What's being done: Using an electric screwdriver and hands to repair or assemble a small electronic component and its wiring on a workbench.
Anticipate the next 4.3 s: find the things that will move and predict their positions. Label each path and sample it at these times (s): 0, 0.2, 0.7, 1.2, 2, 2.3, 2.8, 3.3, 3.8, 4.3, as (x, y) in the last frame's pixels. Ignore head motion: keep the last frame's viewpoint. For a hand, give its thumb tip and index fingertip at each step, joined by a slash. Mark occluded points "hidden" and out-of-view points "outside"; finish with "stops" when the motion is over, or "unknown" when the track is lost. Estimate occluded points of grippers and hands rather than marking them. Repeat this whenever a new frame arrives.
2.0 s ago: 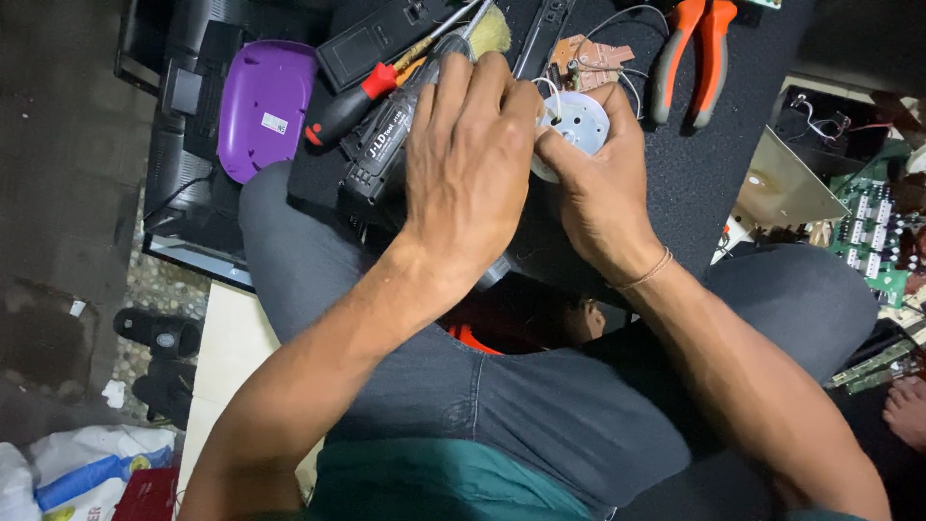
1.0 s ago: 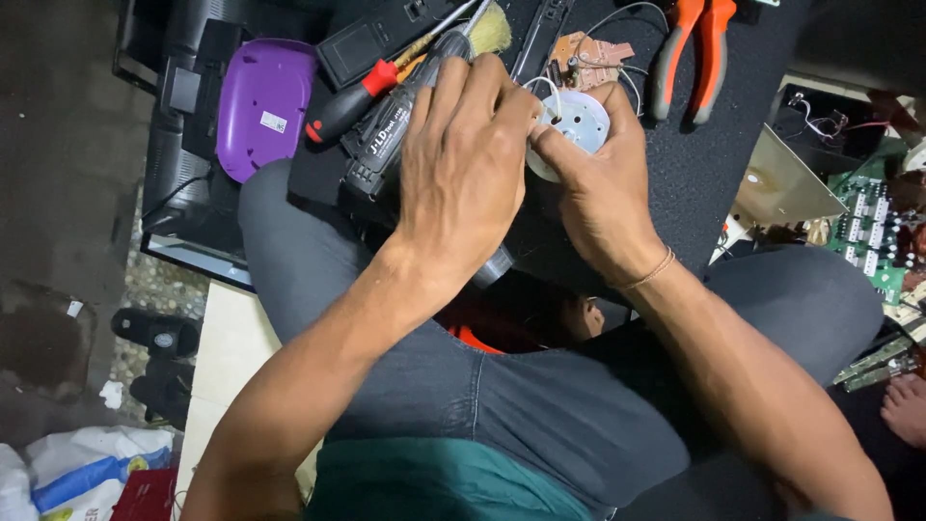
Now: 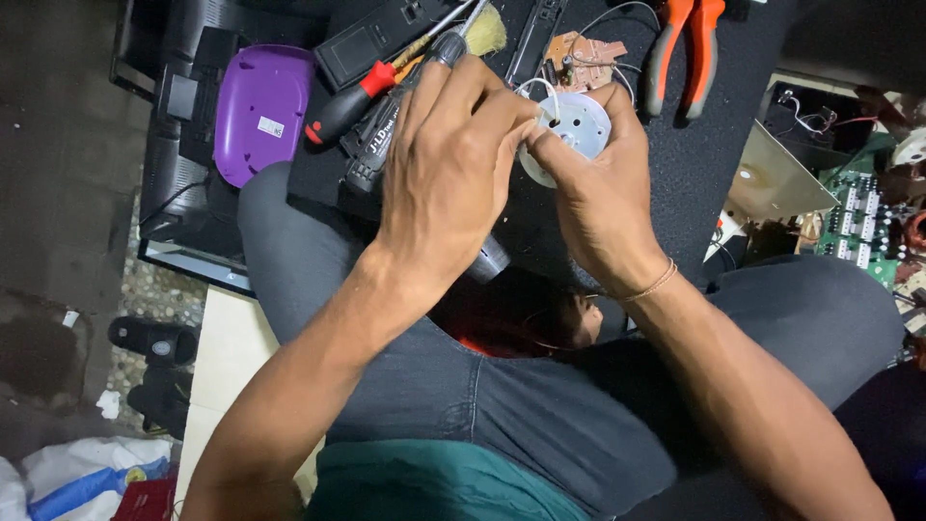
right hand: (531, 131)/(568, 119) (531, 126)/(571, 118) (541, 135)/(587, 128) (539, 137)/(584, 128) (531, 131)/(575, 125) (528, 136)/(569, 129) stops

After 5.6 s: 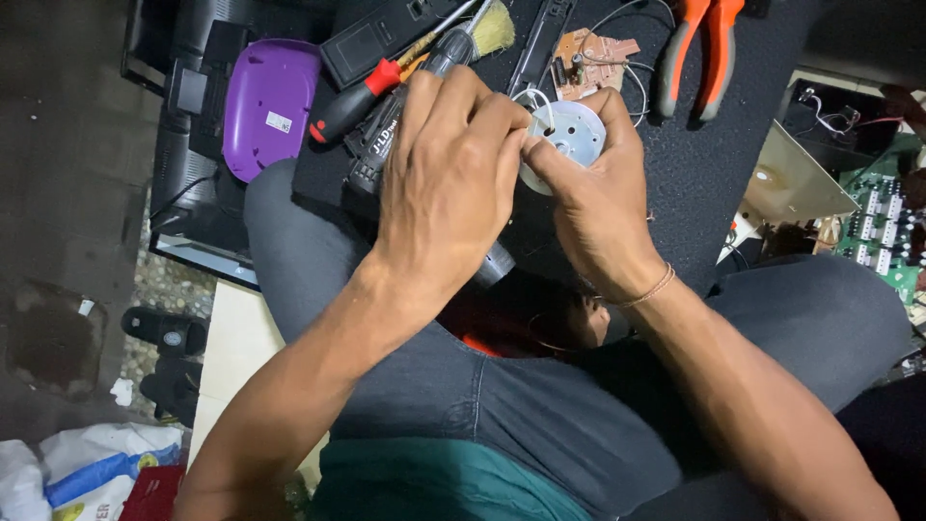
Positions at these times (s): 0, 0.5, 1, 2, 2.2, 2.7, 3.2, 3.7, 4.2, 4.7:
left hand: (519, 129)/(519, 118) (516, 133)/(524, 115) (514, 132)/(521, 121) (513, 130)/(527, 122) (513, 133)/(523, 116) (515, 128)/(511, 125) (515, 130)/(519, 134) (524, 138)/(531, 126) (537, 120)/(546, 110) (545, 119)/(550, 118)
right hand: (526, 138)/(566, 129) (527, 141)/(565, 130) (522, 137)/(563, 130) (520, 144)/(559, 132) (521, 142)/(562, 130) (525, 145)/(564, 134) (532, 147)/(572, 137) (534, 144)/(571, 135) (558, 148)/(558, 122) (573, 137)/(572, 129)

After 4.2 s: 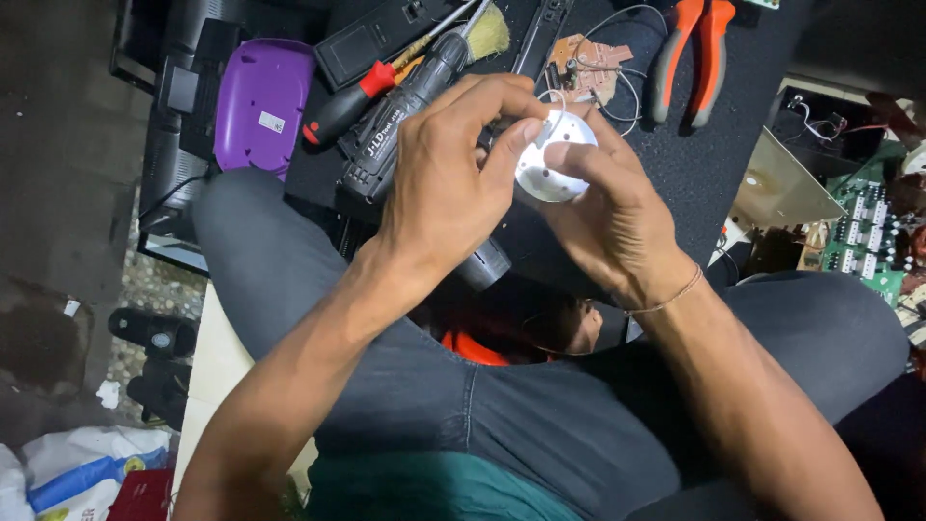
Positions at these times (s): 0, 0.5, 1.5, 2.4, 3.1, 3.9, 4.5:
round white-faced motor with wires: (556, 156) (562, 167) (582, 157) (561, 157) (563, 156) (576, 152) (570, 154)
left hand: (531, 125)/(541, 115) (539, 124)/(544, 123) (557, 118)/(560, 112) (544, 110)/(548, 104) stops
right hand: (552, 153)/(552, 127) (567, 143)/(566, 134) (570, 137)/(594, 135) (548, 144)/(571, 130) (549, 144)/(570, 130) (560, 137)/(583, 125) (563, 132)/(579, 130)

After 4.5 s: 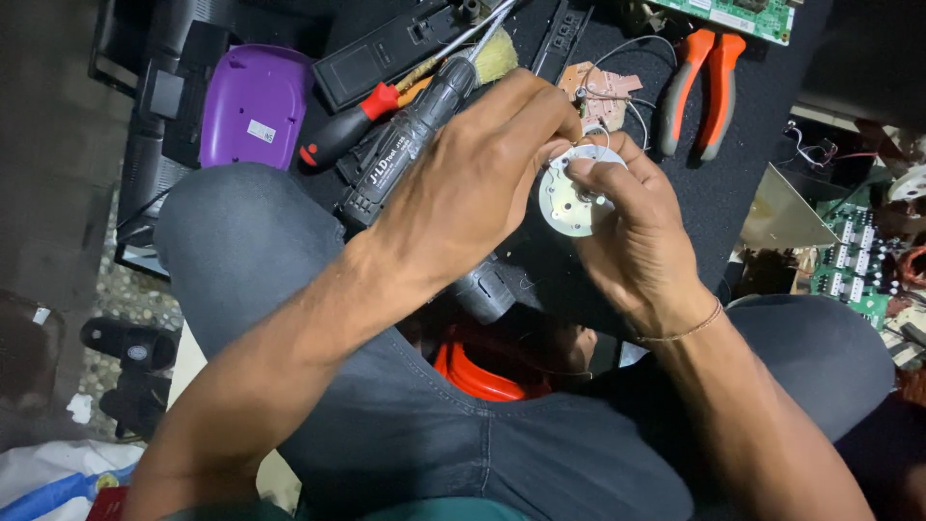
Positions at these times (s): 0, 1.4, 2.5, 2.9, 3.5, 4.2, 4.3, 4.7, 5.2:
left hand: (555, 143)/(568, 141) (555, 132)/(571, 136) (572, 137)/(577, 142) (583, 144)/(578, 155) (579, 166)/(568, 164) (558, 173)/(566, 159) (557, 171)/(568, 156) (571, 158)/(561, 154) (560, 151)/(583, 149)
right hand: (574, 166)/(590, 164) (582, 158)/(589, 155) (589, 158)/(600, 154) (594, 159)/(605, 156) (584, 164)/(598, 162) stops

